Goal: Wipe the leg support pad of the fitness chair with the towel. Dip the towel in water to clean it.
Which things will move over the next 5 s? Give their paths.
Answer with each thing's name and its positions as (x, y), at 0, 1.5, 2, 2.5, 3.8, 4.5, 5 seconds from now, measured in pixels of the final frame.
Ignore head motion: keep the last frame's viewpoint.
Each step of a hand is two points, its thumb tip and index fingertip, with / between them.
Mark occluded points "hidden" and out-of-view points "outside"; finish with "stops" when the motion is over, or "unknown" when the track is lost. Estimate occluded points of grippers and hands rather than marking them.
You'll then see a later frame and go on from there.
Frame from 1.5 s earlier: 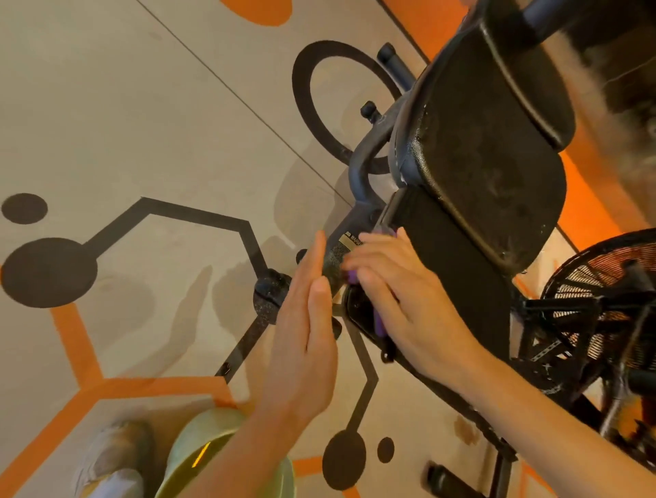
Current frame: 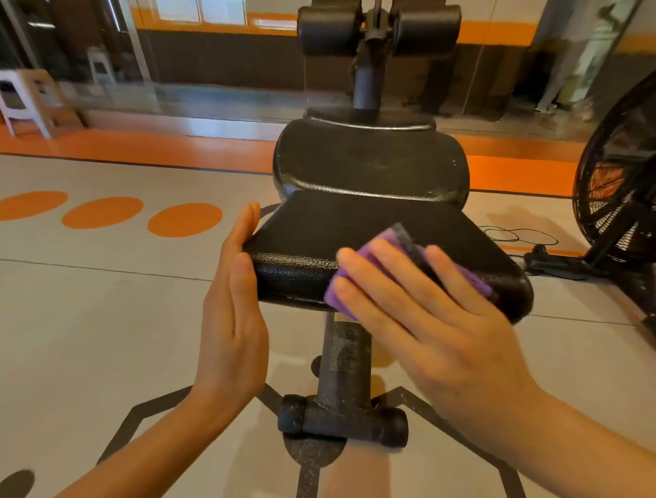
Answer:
purple towel: (402, 265) hidden hidden hidden (586, 342) hidden hidden

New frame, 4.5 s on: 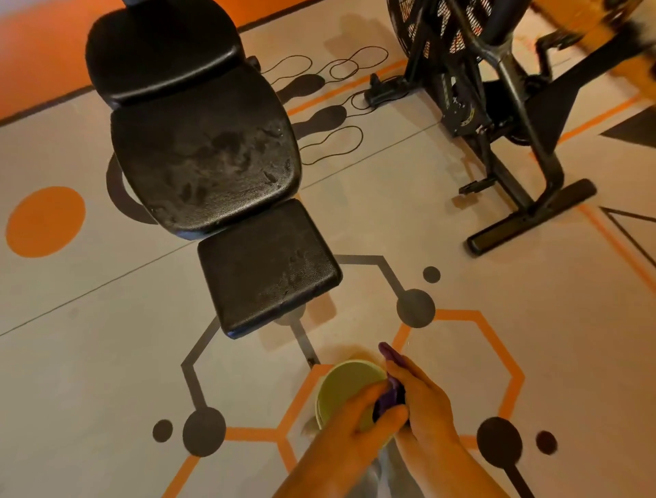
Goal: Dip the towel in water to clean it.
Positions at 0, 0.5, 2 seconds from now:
purple towel: (392, 390) (415, 440) (384, 382)
left hand: (420, 405)/(411, 385) (378, 429)/(383, 420) (354, 386)/(361, 377)
right hand: (394, 360)/(380, 348) (442, 426)/(433, 419) (409, 396)/(404, 384)

